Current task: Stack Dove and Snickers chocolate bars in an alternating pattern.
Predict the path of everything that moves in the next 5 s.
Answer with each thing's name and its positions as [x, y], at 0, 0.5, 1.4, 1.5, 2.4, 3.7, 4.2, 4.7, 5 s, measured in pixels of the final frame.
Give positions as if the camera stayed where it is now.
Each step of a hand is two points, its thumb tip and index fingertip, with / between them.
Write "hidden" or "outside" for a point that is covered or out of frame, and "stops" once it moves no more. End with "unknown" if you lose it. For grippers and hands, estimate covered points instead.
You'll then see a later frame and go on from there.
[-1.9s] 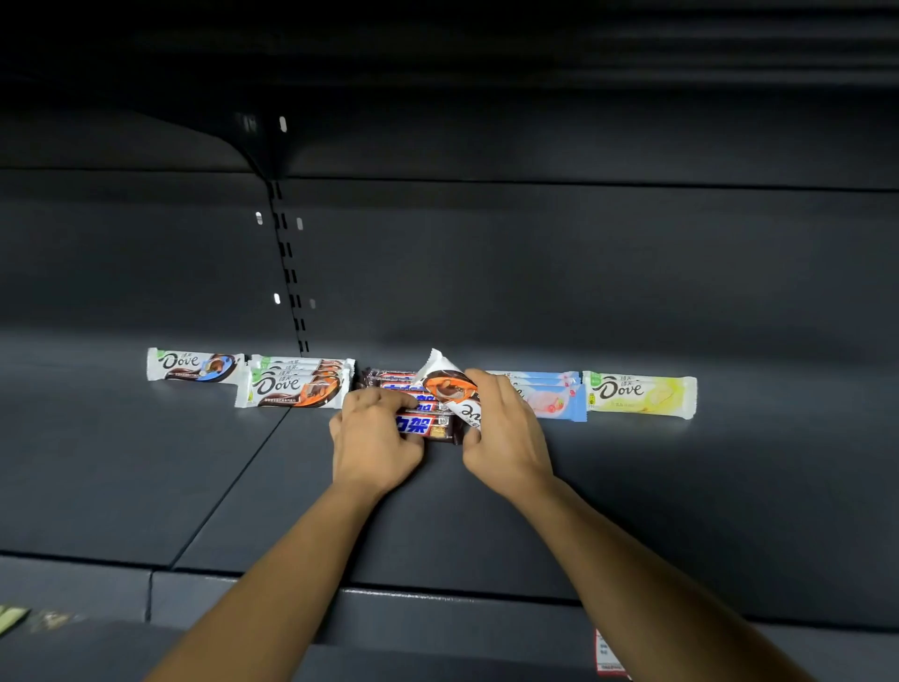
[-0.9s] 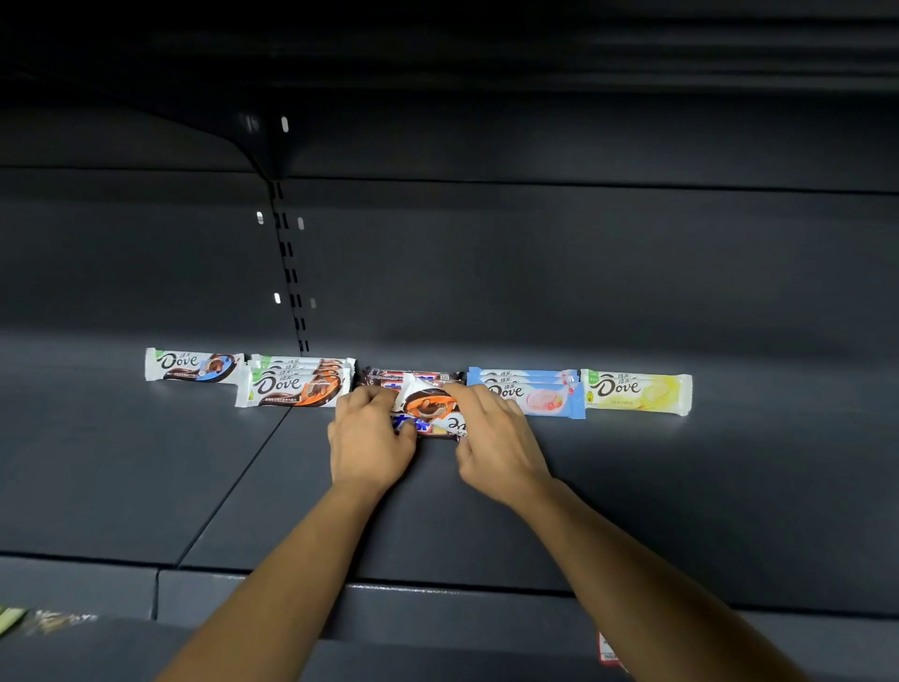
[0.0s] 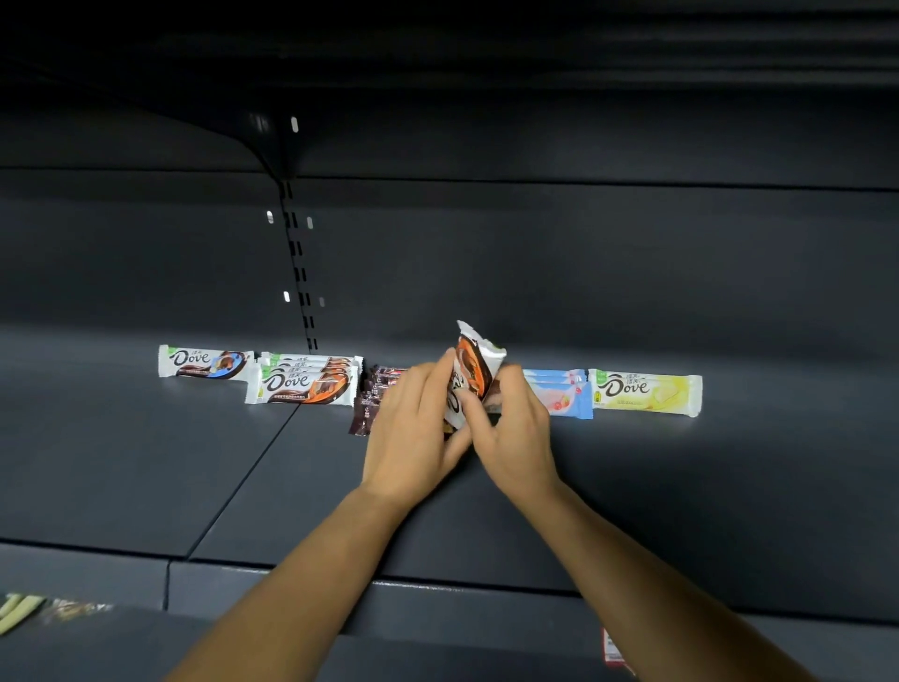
white and orange Dove bar: [471, 377] [454, 384] [293, 386] stops
left hand: [471, 408]/[452, 351] [454, 406]/[443, 363] [269, 401]/[297, 360] [270, 400]/[297, 358] [289, 400]/[299, 360] [270, 385]/[262, 361] stops
right hand: [465, 391]/[478, 390] [472, 393]/[470, 411] [393, 389]/[392, 388] [386, 399]/[387, 398] [366, 415]/[378, 403] [328, 382]/[329, 352] [329, 386]/[333, 363] [327, 406]/[331, 383] [315, 388]/[325, 362]

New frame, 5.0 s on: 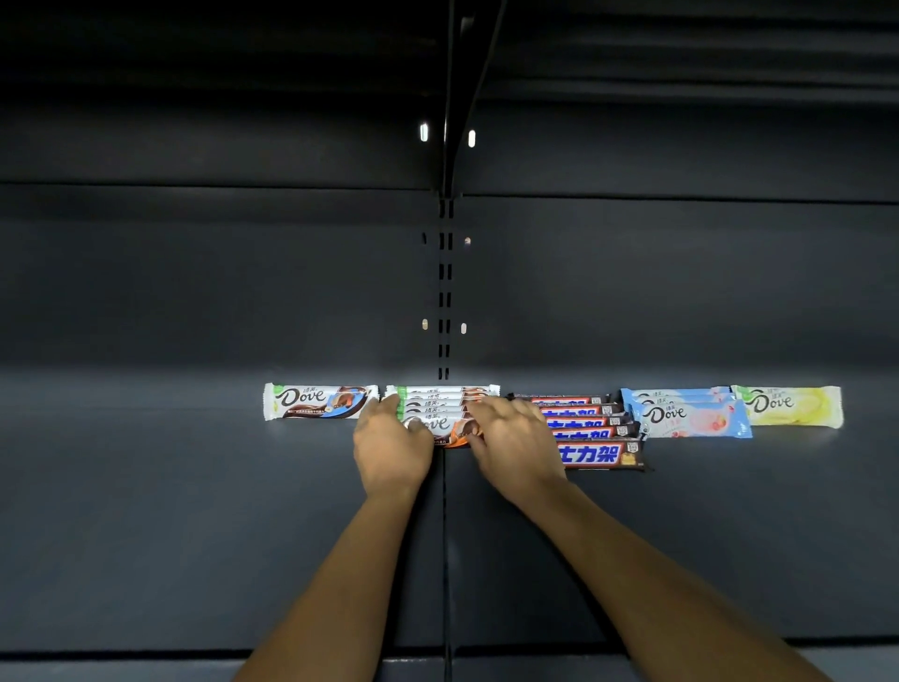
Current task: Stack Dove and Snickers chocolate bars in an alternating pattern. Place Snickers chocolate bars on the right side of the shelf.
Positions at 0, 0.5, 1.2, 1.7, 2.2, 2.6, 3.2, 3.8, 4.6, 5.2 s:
stack of large Snickers bars: [580, 435] [580, 435] [580, 435] [585, 437] [580, 434] [571, 434] [552, 421] stops
left hand: [409, 421]/[387, 392] [439, 424]/[438, 393] [443, 424]/[441, 393] [539, 439]/[534, 409] [562, 442]/[555, 426] [564, 443]/[554, 430] [665, 477]/[630, 445] [825, 623]/[782, 566] outside outside/[768, 673]
right hand: [469, 424]/[468, 394] [497, 419]/[498, 390] [498, 418]/[498, 392] [647, 424]/[636, 406] [613, 448]/[608, 413] [615, 443]/[613, 406] [700, 473]/[682, 456] [840, 605]/[804, 555] outside outside/[799, 673]

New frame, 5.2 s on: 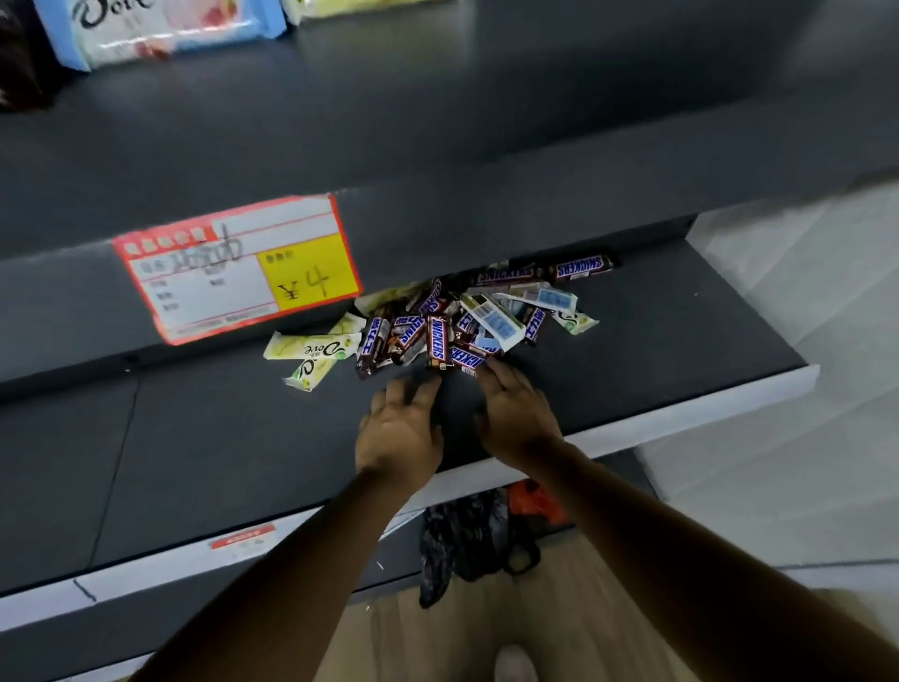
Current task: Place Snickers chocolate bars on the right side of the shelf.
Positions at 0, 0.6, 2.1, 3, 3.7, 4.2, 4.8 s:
medium Snickers bar: [472, 361] [470, 373] [305, 499] outside [67, 39] [256, 105] outside
small Snickers bar: [438, 340] [443, 345] [211, 522] outside [30, 14] [197, 31] outside
left hand: [438, 418]/[433, 365] [456, 383]/[454, 350] [259, 538]/[202, 497] unknown
right hand: [476, 407]/[478, 356] [473, 388]/[475, 364] [310, 537]/[285, 482] unknown

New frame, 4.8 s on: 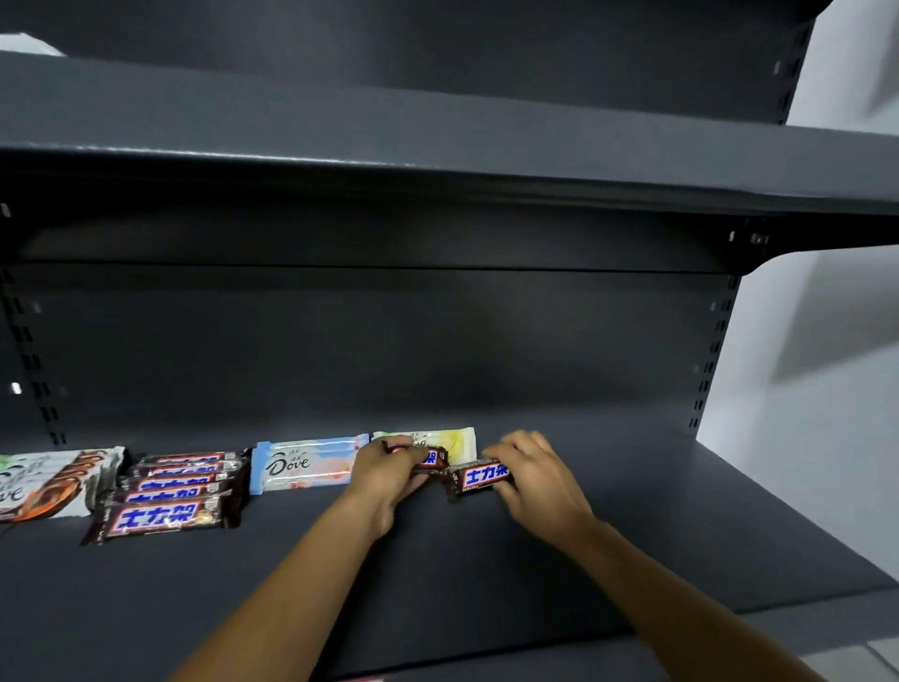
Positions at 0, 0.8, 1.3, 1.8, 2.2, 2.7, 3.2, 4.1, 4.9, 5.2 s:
medium Snickers bar: [485, 475] [521, 443] stops
small Snickers bar: [420, 458] [443, 442] [455, 445] [461, 449] [462, 450] [458, 449] [466, 447] [569, 423] [572, 439] [570, 439]
left hand: [423, 449]/[418, 442] [444, 437]/[439, 429] [458, 447]/[455, 432] [460, 450]/[458, 436] [460, 452]/[460, 436] [460, 453]/[458, 438] [456, 448]/[456, 431] [456, 451]/[463, 434] [454, 455]/[467, 451] [453, 455]/[464, 451]
right hand: [496, 475]/[483, 447] [547, 449]/[528, 427] [520, 452]/[523, 442] [518, 451]/[517, 433] [525, 446]/[516, 437] [532, 440]/[519, 436] [529, 433]/[519, 418] [576, 436]/[562, 414] [564, 442]/[566, 421] [573, 438]/[565, 423]

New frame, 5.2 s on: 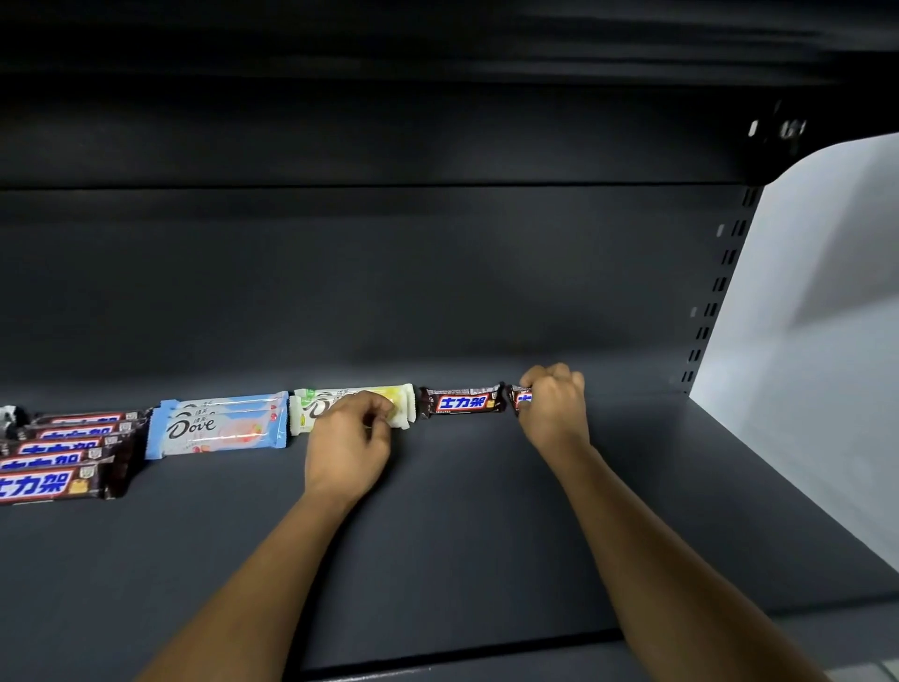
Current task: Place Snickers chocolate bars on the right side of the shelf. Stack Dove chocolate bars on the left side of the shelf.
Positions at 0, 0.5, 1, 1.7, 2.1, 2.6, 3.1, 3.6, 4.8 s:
left hand: [376, 419]/[390, 413] [317, 432]/[326, 395] [350, 432]/[357, 390] [359, 432]/[368, 394] [362, 431]/[370, 393] [372, 427]/[375, 394] [361, 484]/[367, 445] outside/[293, 648] outside
right hand: [533, 397]/[526, 379] [517, 386]/[517, 372] [411, 434]/[397, 409] [401, 438]/[394, 415] [403, 438]/[396, 412] [398, 448]/[398, 428] [385, 479]/[390, 456] outside/[321, 672] outside

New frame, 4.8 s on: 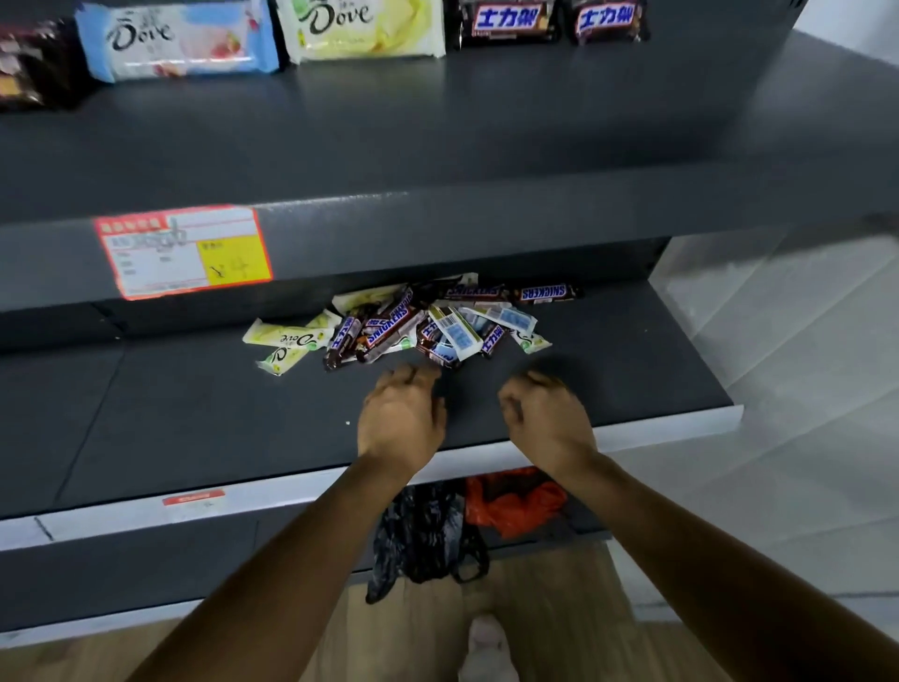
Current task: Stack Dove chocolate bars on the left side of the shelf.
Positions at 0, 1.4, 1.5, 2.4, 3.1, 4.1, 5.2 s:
white and blue Dove bar: [455, 330] [456, 331] [462, 331] [423, 396] [364, 385] [109, 270] [37, 33]
white and blue Dove bar: [503, 315] [494, 323] [495, 326] [495, 404] [441, 384] [319, 311] [328, 91]
large Snickers bar: [475, 293] [475, 293] [475, 293] [483, 376] [461, 420] [461, 420] hidden
left hand: [441, 391]/[437, 359] [475, 345]/[459, 318] [477, 341]/[455, 326] [412, 430]/[408, 399] [337, 445]/[324, 381] [108, 376]/[111, 262] [69, 2]/outside
right hand: [512, 396]/[509, 400] [500, 331]/[500, 313] [499, 335]/[502, 317] [505, 428]/[507, 401] [468, 396]/[461, 412] [288, 328]/[278, 323] [232, 37]/outside

